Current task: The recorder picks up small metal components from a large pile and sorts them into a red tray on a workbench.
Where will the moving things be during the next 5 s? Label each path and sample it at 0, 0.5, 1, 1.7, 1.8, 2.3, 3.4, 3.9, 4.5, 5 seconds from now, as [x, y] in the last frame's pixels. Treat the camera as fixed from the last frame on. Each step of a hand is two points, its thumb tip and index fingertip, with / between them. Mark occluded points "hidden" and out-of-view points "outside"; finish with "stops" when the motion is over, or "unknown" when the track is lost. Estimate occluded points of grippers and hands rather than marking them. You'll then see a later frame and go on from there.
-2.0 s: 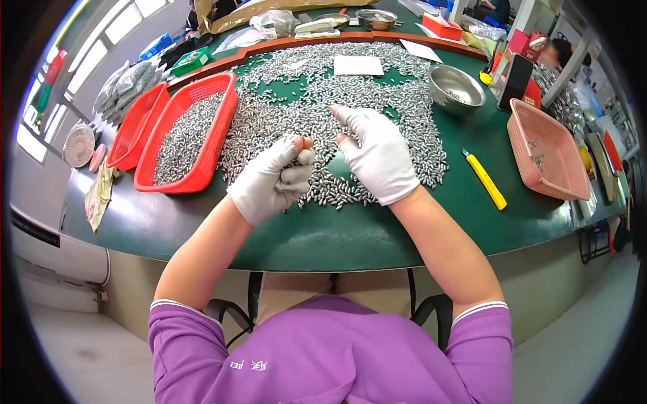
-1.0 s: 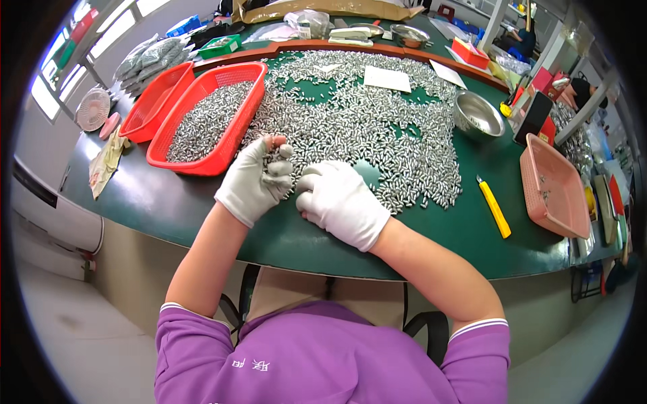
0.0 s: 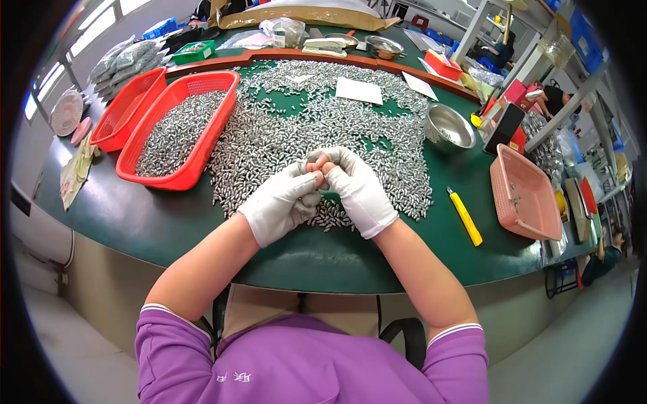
handful of small metal components: [309, 189] [305, 189] [242, 144] hidden hidden hidden hidden hidden hidden hidden
left hand: [321, 173]/[323, 169] [314, 167]/[319, 174] [241, 113]/[242, 117] [180, 51]/[208, 54] [251, 67]/[262, 66] [317, 168]/[318, 141] [339, 168]/[347, 136] [334, 172]/[345, 145] [302, 132]/[313, 141] [293, 160]/[304, 177]
right hand: [322, 163]/[316, 165] [334, 157]/[325, 155] [338, 153]/[329, 152] [351, 137]/[343, 133] [372, 135]/[365, 128] [334, 168]/[335, 154] [362, 141]/[359, 136] [363, 139]/[362, 133] [341, 175]/[341, 173] [335, 179]/[337, 174]

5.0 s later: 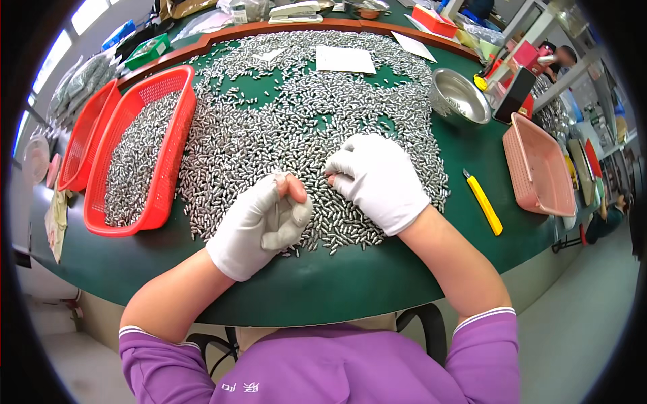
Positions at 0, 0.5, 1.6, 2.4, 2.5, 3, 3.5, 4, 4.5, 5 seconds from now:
small metal component: hidden hidden hidden hidden hidden hidden hidden hidden [329, 189] [318, 200]
left hand: [275, 173]/[293, 193] [267, 171]/[293, 189] [275, 171]/[298, 189] [279, 174]/[297, 189] [280, 177]/[298, 194] [278, 170]/[301, 186] [270, 161]/[292, 173] [268, 161]/[289, 175] [304, 189]/[308, 193] [317, 201]/[316, 203]
right hand: [332, 178]/[333, 171] [351, 179]/[353, 175] [345, 187]/[345, 184] [341, 185]/[343, 182] [341, 180]/[344, 177] [458, 221]/[466, 219] [515, 262]/[509, 260] [342, 195]/[348, 193] [332, 190]/[335, 181] [320, 198]/[321, 192]

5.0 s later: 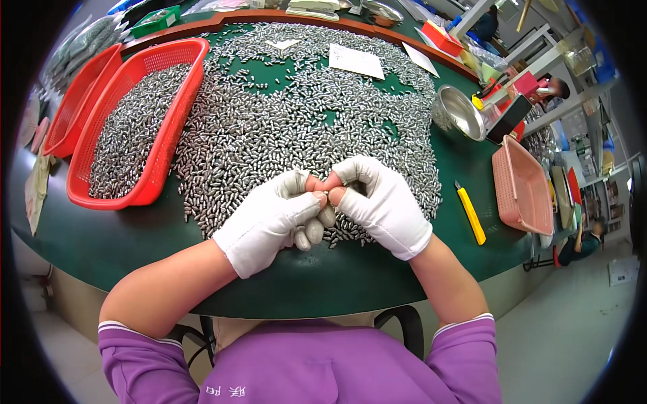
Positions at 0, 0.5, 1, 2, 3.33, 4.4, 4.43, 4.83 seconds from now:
left hand: [327, 193]/[323, 196] [326, 191]/[321, 194] [322, 187]/[323, 188] [305, 185]/[309, 175] [308, 186]/[315, 177] [319, 190]/[321, 191] [318, 190]/[319, 191] [312, 183]/[319, 189]
right hand: [328, 192]/[328, 186] [341, 180]/[340, 172] [334, 194]/[330, 182] [341, 189]/[346, 184] [344, 189]/[345, 183] [335, 188]/[333, 180] [336, 186]/[334, 179] [353, 166]/[357, 163]

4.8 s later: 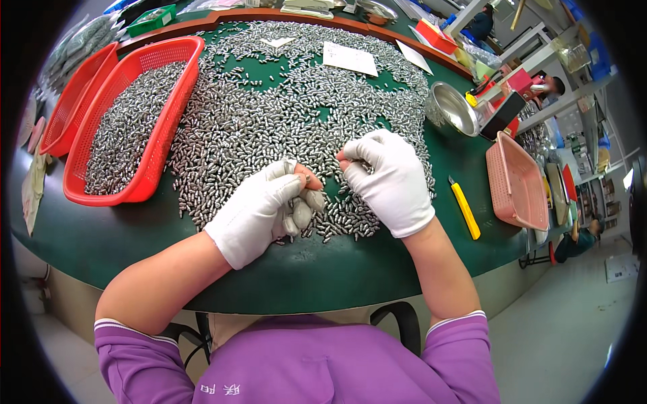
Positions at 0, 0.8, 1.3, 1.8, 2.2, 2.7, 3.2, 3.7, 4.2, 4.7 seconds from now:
left hand: [305, 178]/[312, 184] [304, 180]/[309, 177] [316, 189]/[318, 186] [311, 179]/[317, 185] [297, 175]/[310, 172] [311, 186]/[316, 177] [315, 182]/[316, 185] [310, 186]/[312, 177] [311, 186]/[312, 183] [308, 175]/[313, 184]
right hand: [346, 161]/[349, 158] [337, 182]/[339, 177] [323, 186]/[320, 178] [342, 168]/[340, 162] [334, 180]/[335, 173] [325, 180]/[328, 173] [332, 170]/[332, 161] [336, 187]/[341, 184] [326, 183]/[325, 176] [339, 164]/[339, 156]

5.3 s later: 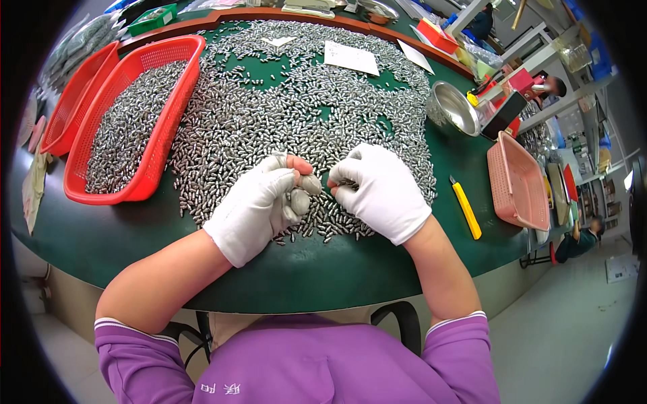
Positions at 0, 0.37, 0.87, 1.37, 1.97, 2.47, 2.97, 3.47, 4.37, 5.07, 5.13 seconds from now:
small metal component: hidden hidden hidden hidden hidden hidden hidden [324, 189] [307, 169] hidden hidden
left hand: [298, 169]/[303, 168] [307, 176]/[309, 171] [317, 185]/[319, 183] [313, 181]/[314, 182] [308, 176]/[308, 173] [299, 174]/[305, 171] [301, 174]/[305, 172] [320, 191]/[321, 187] [303, 177]/[311, 169] [318, 179]/[316, 182] [316, 178]/[315, 183]
right hand: [339, 188]/[339, 182] [332, 183]/[333, 178] [324, 183]/[324, 174] [342, 172]/[343, 165] [341, 197]/[338, 191] [326, 194]/[327, 186] [333, 192]/[334, 186] [326, 186]/[329, 177] [334, 183]/[333, 177] [331, 177]/[328, 166] [334, 172]/[331, 162]

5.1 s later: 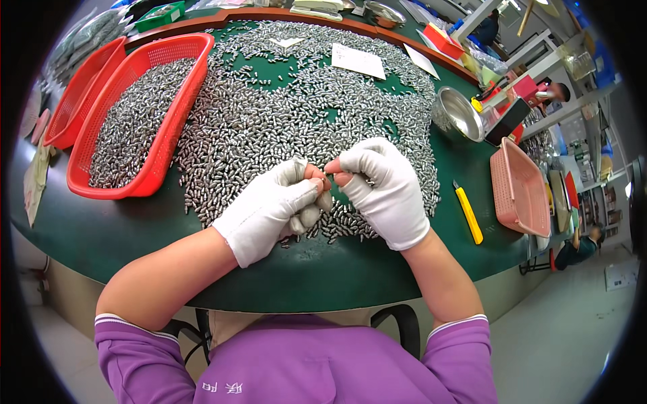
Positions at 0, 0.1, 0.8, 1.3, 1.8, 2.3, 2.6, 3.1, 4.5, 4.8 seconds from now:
small metal component: [325, 179] [322, 178] [305, 166] [304, 164] [304, 163] hidden hidden hidden hidden hidden
left hand: [324, 180]/[322, 183] [322, 179]/[321, 184] [300, 166]/[309, 168] [304, 163]/[308, 167] [301, 161]/[305, 165] [303, 159]/[306, 160] [302, 155]/[303, 159] [301, 156]/[300, 155] [330, 194]/[324, 192] [327, 194]/[326, 194]
right hand: [337, 178]/[334, 168] [340, 174]/[338, 164] [349, 192]/[339, 191] [348, 188]/[336, 187] [358, 164]/[349, 159] [487, 258]/[487, 253] [490, 303]/[492, 299] [356, 237]/[346, 222] [339, 193]/[341, 186] [336, 193]/[337, 184]

